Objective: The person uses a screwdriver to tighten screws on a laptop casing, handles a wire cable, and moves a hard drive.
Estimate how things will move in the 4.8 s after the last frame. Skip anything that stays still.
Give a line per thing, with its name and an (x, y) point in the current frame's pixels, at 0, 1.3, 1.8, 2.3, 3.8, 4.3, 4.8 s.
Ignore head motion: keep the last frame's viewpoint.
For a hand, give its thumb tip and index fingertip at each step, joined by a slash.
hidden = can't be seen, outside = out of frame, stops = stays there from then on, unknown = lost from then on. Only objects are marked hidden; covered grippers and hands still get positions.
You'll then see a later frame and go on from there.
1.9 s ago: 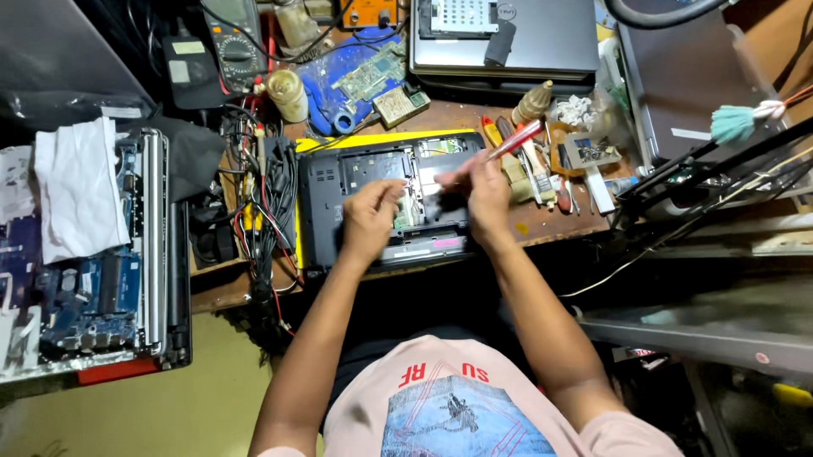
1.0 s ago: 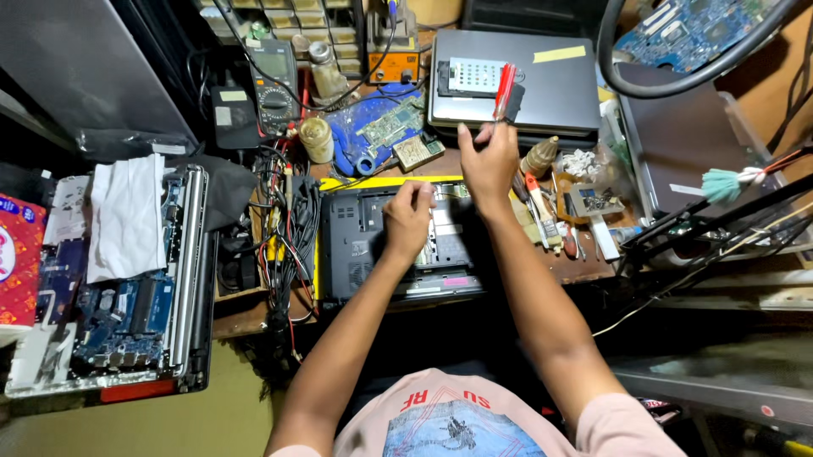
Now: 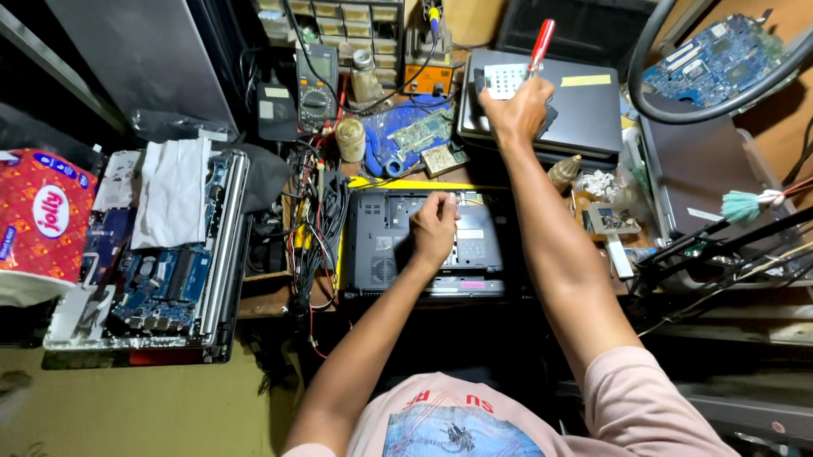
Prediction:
red-handled screwdriver: (533, 63) (477, 178) (511, 191) (508, 191) (503, 193) (498, 193) (469, 181)
hard drive in perforated metal caddy: (507, 81) (411, 203) (423, 212) stops
small black cover with silver grid underside: (546, 121) (522, 189) stops
left hand: (452, 195)/(455, 204) (398, 199)/(393, 191) (408, 203)/(409, 200) (409, 205)/(394, 201) (403, 234)/(396, 228) stops
right hand: (487, 87)/(524, 87) (437, 209)/(462, 193) (482, 207)/(494, 223) (481, 206)/(493, 223) (479, 207)/(487, 219) (474, 207)/(482, 218) (443, 216)/(467, 211)

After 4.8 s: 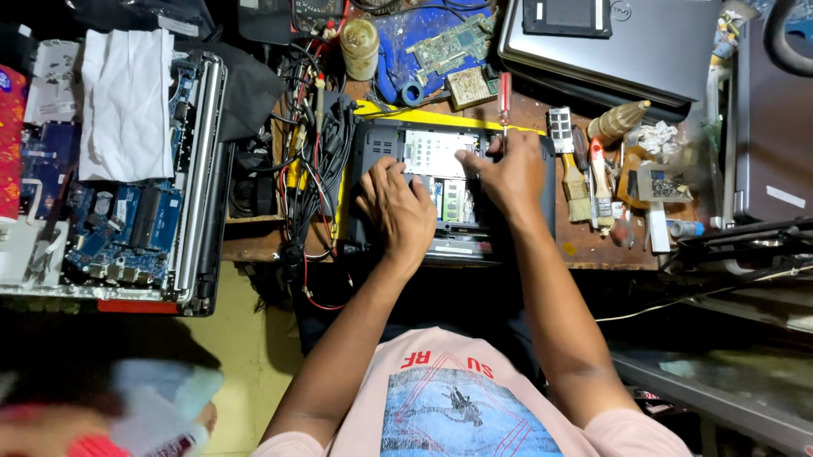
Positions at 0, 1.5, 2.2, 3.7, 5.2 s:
red-handled screwdriver: (504, 117) (518, 95) (523, 93) (475, 103) (506, 93)
left hand: (414, 181)/(406, 170) (415, 149)/(400, 135) (415, 142)/(410, 147) (417, 145)/(420, 149) (423, 176)/(418, 154)
right hand: (465, 158)/(495, 155) (500, 115)/(498, 116) (507, 111)/(504, 113) (459, 136)/(486, 147) (498, 109)/(499, 134)

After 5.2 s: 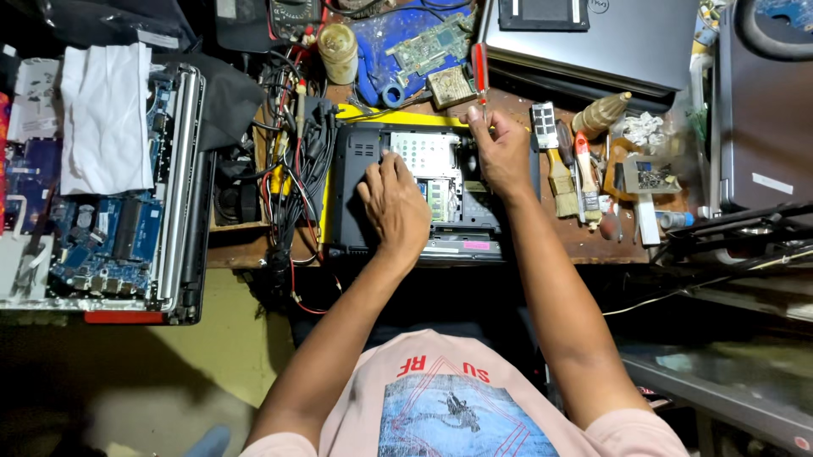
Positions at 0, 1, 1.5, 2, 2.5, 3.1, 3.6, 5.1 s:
red-handled screwdriver: (483, 94) (488, 94) (566, 65) (552, 6) (504, 29) (452, 132) (455, 128) (469, 92)
large black plastic cover panel: (544, 11) (544, 11) (544, 11) (537, 8) (469, 45) (400, 162) (414, 151) (426, 152)
left hand: (404, 180)/(398, 159) (409, 167)/(393, 137) (403, 169)/(387, 138) (401, 171)/(387, 141) (390, 159)/(380, 132) (368, 154)/(373, 153) (347, 165)/(343, 140) (385, 170)/(386, 136)
right hand: (476, 110)/(478, 136) (488, 105)/(474, 117) (549, 75)/(539, 90) (531, 38)/(543, 20) (488, 60)/(486, 66) (419, 189)/(443, 150) (445, 190)/(454, 135) (450, 126)/(456, 105)

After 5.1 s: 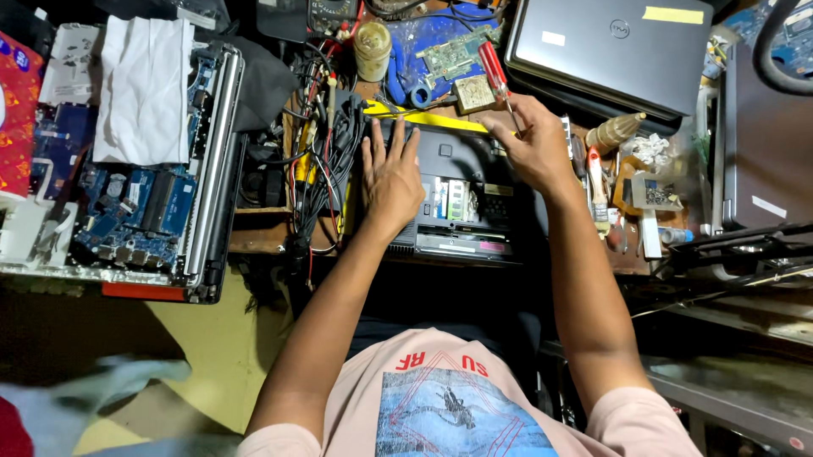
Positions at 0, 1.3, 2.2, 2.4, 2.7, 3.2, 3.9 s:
red-handled screwdriver: (504, 95) (545, 108) (533, 95) (534, 87) (530, 83) (528, 79) (537, 82)
left hand: (413, 165)/(416, 132) (478, 163)/(464, 130) stops
right hand: (484, 126)/(491, 107) (520, 114)/(522, 115) (509, 105)/(520, 106) (517, 99)/(583, 53) (509, 79)/(572, 35) (526, 53)/(558, 44) (542, 58)/(570, 55)

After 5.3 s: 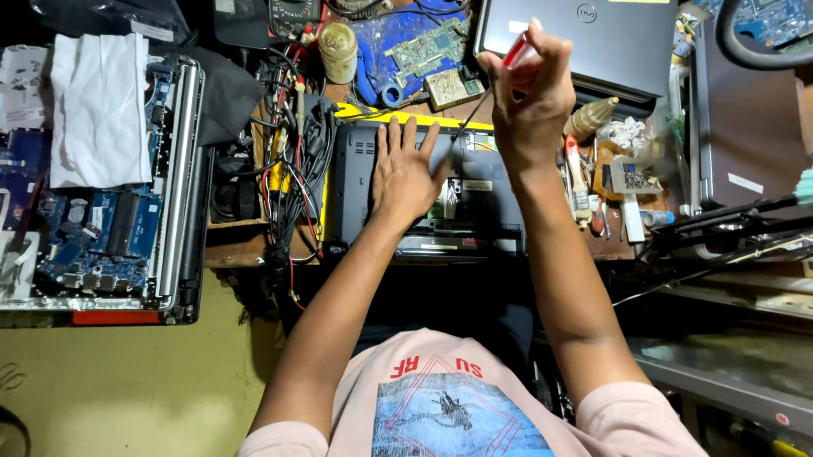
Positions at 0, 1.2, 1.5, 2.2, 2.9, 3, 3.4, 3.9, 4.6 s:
red-handled screwdriver: (498, 77) (504, 81) (501, 79) (497, 88) (493, 92) (492, 92) (489, 95) (490, 127) (497, 142)
left hand: (453, 158)/(436, 120) (454, 159)/(436, 121) (454, 157)/(437, 120) (566, 447)/(562, 319) (614, 309)/(600, 227) (598, 246)/(581, 166) (434, 150)/(432, 134) (432, 185)/(449, 158) (440, 179)/(454, 160)
right hand: (485, 51)/(529, 34) (497, 51)/(528, 55) (497, 61)/(527, 46) (497, 52)/(524, 47) unknown

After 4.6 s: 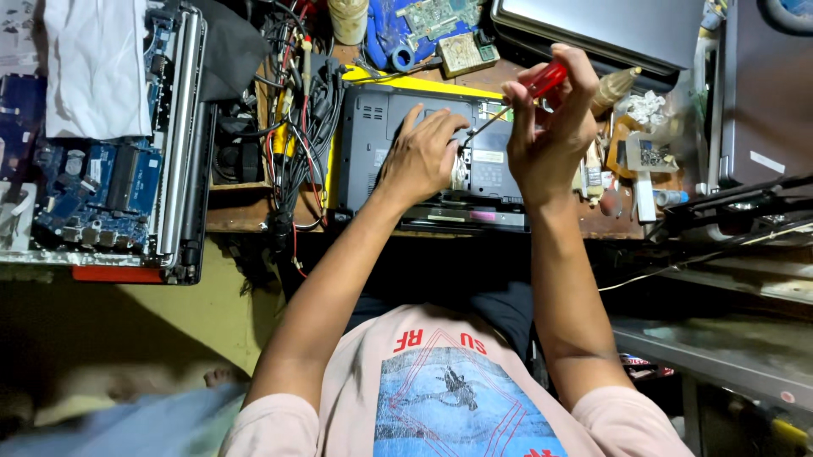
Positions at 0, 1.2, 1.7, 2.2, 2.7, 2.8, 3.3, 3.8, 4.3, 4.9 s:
red-handled screwdriver: (522, 98) (517, 91) (511, 83) (508, 79) (514, 82) (514, 82) (539, 86) (546, 183) (544, 205) (538, 217)
left hand: (453, 146)/(468, 126) (497, 109)/(500, 124) (486, 110)/(491, 127) (475, 116)/(490, 124) (490, 109)/(491, 123) (494, 106)/(489, 128) (498, 132)/(505, 113) (463, 199)/(466, 172) (464, 200)/(464, 183) (464, 197)/(464, 197)
right hand: (519, 78)/(556, 57) (492, 64)/(509, 50) (487, 75)/(510, 46) (488, 73)/(510, 37) (481, 69)/(529, 65) (485, 75)/(515, 41) (527, 69)/(550, 71) (508, 184)/(511, 180) (507, 201)/(522, 203) (506, 211)/(526, 218)

